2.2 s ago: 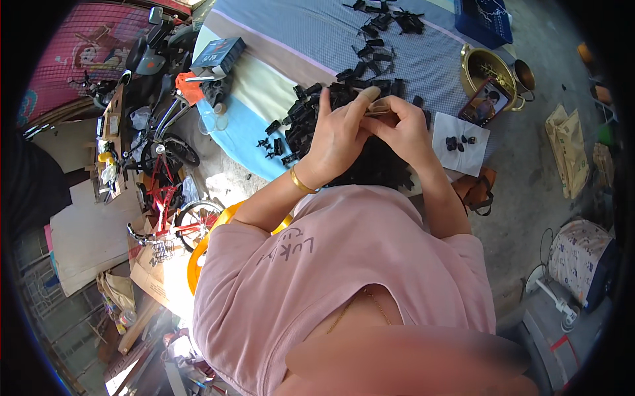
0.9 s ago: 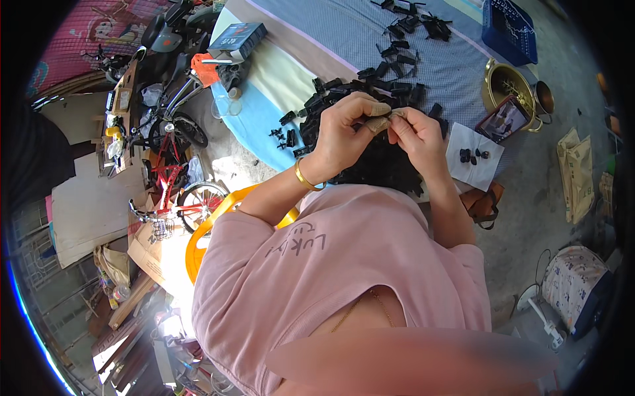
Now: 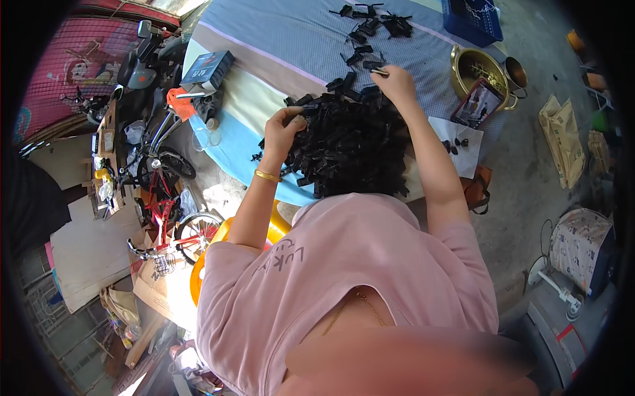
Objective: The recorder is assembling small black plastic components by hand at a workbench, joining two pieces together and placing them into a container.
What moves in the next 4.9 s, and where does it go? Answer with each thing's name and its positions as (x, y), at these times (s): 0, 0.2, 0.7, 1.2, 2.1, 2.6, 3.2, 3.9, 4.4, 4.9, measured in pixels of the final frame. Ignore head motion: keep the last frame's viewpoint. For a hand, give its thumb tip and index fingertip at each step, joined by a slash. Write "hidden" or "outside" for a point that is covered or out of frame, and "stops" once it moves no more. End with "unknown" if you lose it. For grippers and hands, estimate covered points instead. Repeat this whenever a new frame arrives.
bunch of thin metal pins: (380, 72) (383, 84) (365, 121) (367, 122) (366, 124) (367, 127) (380, 135) (372, 135) stops
small black plastic part: (308, 109) (326, 107) (342, 116) hidden hidden hidden hidden hidden hidden hidden
small black plastic part: hidden hidden hidden (311, 115) (349, 115) (344, 128) hidden hidden hidden hidden
small black plastic part: hidden hidden hidden hidden hidden hidden (350, 122) (348, 130) (351, 128) (331, 126)
left hand: (300, 119)/(301, 111) (323, 114)/(326, 99) (332, 122)/(335, 110) (306, 127)/(301, 101) (353, 131)/(338, 104) (356, 135)/(351, 117) (339, 117)/(350, 101) (357, 144)/(357, 121) (357, 139)/(355, 120) (337, 133)/(336, 117)
right hand: (375, 76)/(383, 75) (373, 88)/(381, 85) (353, 130)/(354, 121) (353, 128)/(356, 122) (367, 127)/(361, 123) (363, 131)/(357, 133) (368, 140)/(373, 129) (371, 139)/(365, 132) (370, 134)/(359, 133) (358, 124)/(350, 123)

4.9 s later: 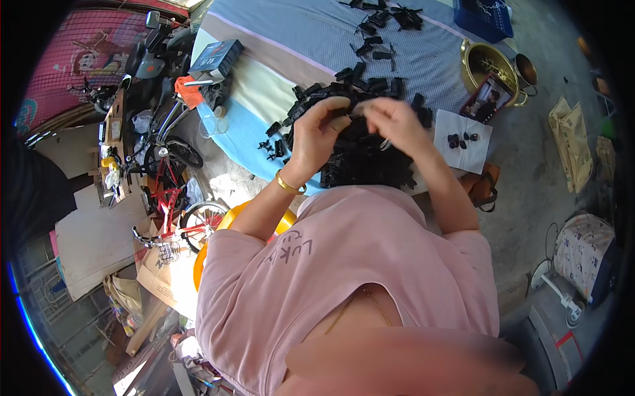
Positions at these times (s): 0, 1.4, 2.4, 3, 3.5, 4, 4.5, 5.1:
bunch of thin metal pins: (377, 121) (374, 115) (377, 130) (385, 125) (379, 119) (372, 120) (379, 52) (388, 58)
small black plastic part: hidden (353, 101) (352, 120) hidden hidden hidden hidden hidden
small black plastic part: hidden hidden hidden (366, 130) (355, 117) (348, 124) hidden hidden
left hand: (345, 120)/(344, 103) (361, 119)/(356, 87) (362, 125)/(359, 110) (359, 126)/(367, 107) (364, 131)/(363, 106) (363, 127)/(359, 117) (332, 128)/(330, 107) (347, 134)/(349, 112)
right hand: (365, 111)/(357, 111) (367, 119)/(359, 108) (367, 124)/(363, 128) (371, 137)/(379, 130) (380, 119)/(368, 118) (366, 122)/(357, 125) (383, 53)/(380, 42) (391, 58)/(392, 57)

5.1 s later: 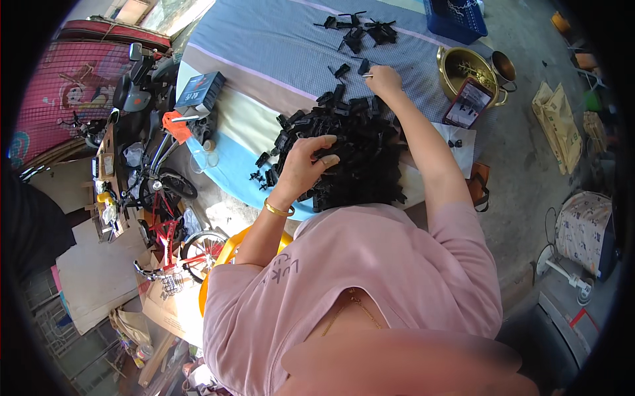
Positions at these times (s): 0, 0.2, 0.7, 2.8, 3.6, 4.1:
bunch of thin metal pins: (368, 76) (368, 77) (366, 81) (351, 149) (373, 155) (362, 157)
small black plastic part: (363, 67) (356, 44) (357, 45) hidden hidden hidden
small black plastic part: hidden hidden hidden hidden (356, 166) (342, 167)
left hand: (334, 161)/(334, 139) (333, 160)/(332, 139) (310, 142)/(302, 122) (341, 155)/(334, 139) (350, 202)/(350, 155) (347, 176)/(343, 169)
right hand: (371, 76)/(372, 74) (365, 71)/(361, 65) (361, 83)/(362, 75) (351, 152)/(343, 151) (361, 167)/(363, 154) (350, 174)/(351, 160)

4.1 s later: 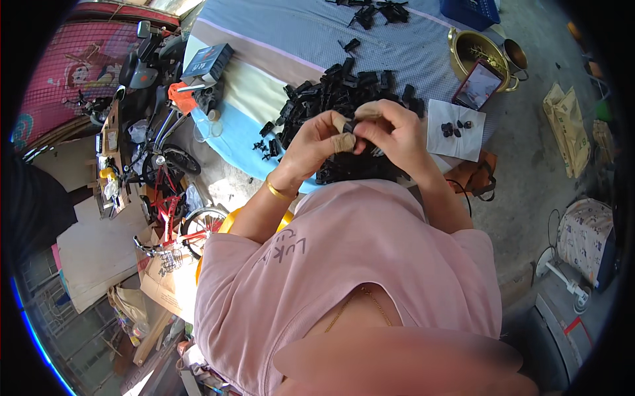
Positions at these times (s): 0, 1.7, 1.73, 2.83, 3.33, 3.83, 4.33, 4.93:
bunch of thin metal pins: (370, 120) hidden hidden (356, 108) (356, 110) (355, 115) (380, 113) (367, 106)
small black plastic part: (351, 46) (329, 74) (325, 83) (334, 105) (333, 112) (338, 112) hidden hidden
small black plastic part: hidden hidden hidden hidden hidden hidden (363, 128) (353, 116)
left hand: (353, 138)/(349, 132) (308, 85)/(311, 77) (312, 87)/(318, 78) (347, 116)/(341, 92) (348, 121)/(343, 105) (352, 123)/(344, 97) (344, 162)/(355, 110) (354, 130)/(350, 120)
right hand: (356, 136)/(358, 122) (342, 77)/(332, 64) (342, 84)/(332, 70) (358, 109)/(348, 107) (356, 113)/(350, 115) (356, 114)/(352, 115) (367, 124)/(370, 112) (368, 111)/(361, 105)

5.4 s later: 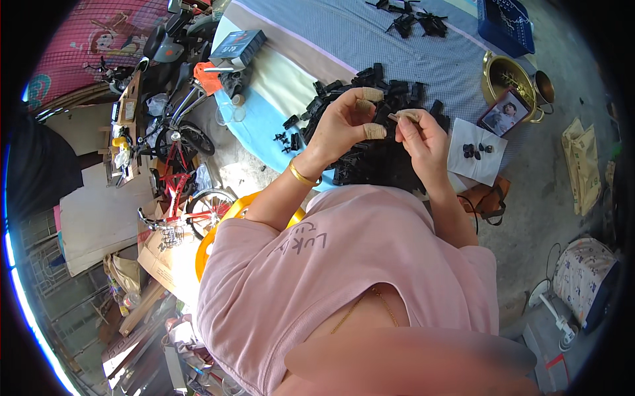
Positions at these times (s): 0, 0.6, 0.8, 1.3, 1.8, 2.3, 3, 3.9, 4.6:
bunch of thin metal pins: (397, 118) (392, 118) (391, 120) (400, 113) (395, 112) (409, 55) hidden hidden (409, 130)
small black plastic part: hidden hidden hidden hidden hidden outside (391, 7) (403, 69) (377, 129)
left hand: (384, 133)/(379, 99) (381, 126)/(381, 106) (381, 125)/(381, 109) (390, 117)/(387, 100) (387, 116)/(384, 101) (356, 108)/(357, 97) (343, 119)/(348, 113) (349, 129)/(357, 102) (364, 133)/(364, 109)
right hand: (400, 121)/(394, 119) (391, 120)/(388, 121) (390, 121)/(386, 124) (398, 114)/(391, 116) (391, 113)/(385, 118) (398, 58)/(406, 56) (396, 13)/(393, 11) (403, 63)/(396, 63) (382, 127)/(384, 120)

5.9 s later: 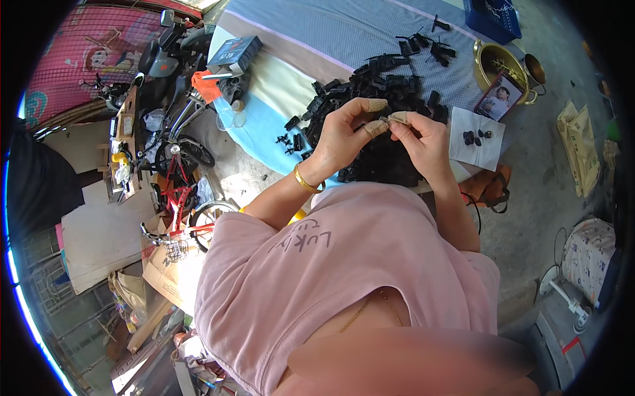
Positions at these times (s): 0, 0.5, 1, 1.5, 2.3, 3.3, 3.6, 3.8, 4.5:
bunch of thin metal pins: (394, 120) (390, 125) (397, 119) (407, 128) (408, 124) (393, 124) (394, 121) (396, 118) (413, 133)
small black plastic part: hidden hidden hidden (392, 126) (387, 123) (382, 120) (376, 119) (380, 114) hidden
left hand: (381, 123)/(381, 104) (378, 128)/(379, 115) (385, 125)/(382, 105) (388, 131)/(391, 114) (388, 135)/(388, 112) (382, 129)/(381, 110) (382, 123)/(381, 110) (386, 125)/(384, 103) (375, 112)/(387, 97)
right hand: (392, 122)/(391, 120) (387, 128)/(384, 128) (395, 123)/(392, 120) (400, 130)/(395, 117) (406, 128)/(399, 125) (394, 127)/(392, 123) (392, 123)/(387, 124) (394, 124)/(388, 123) (396, 133)/(402, 123)

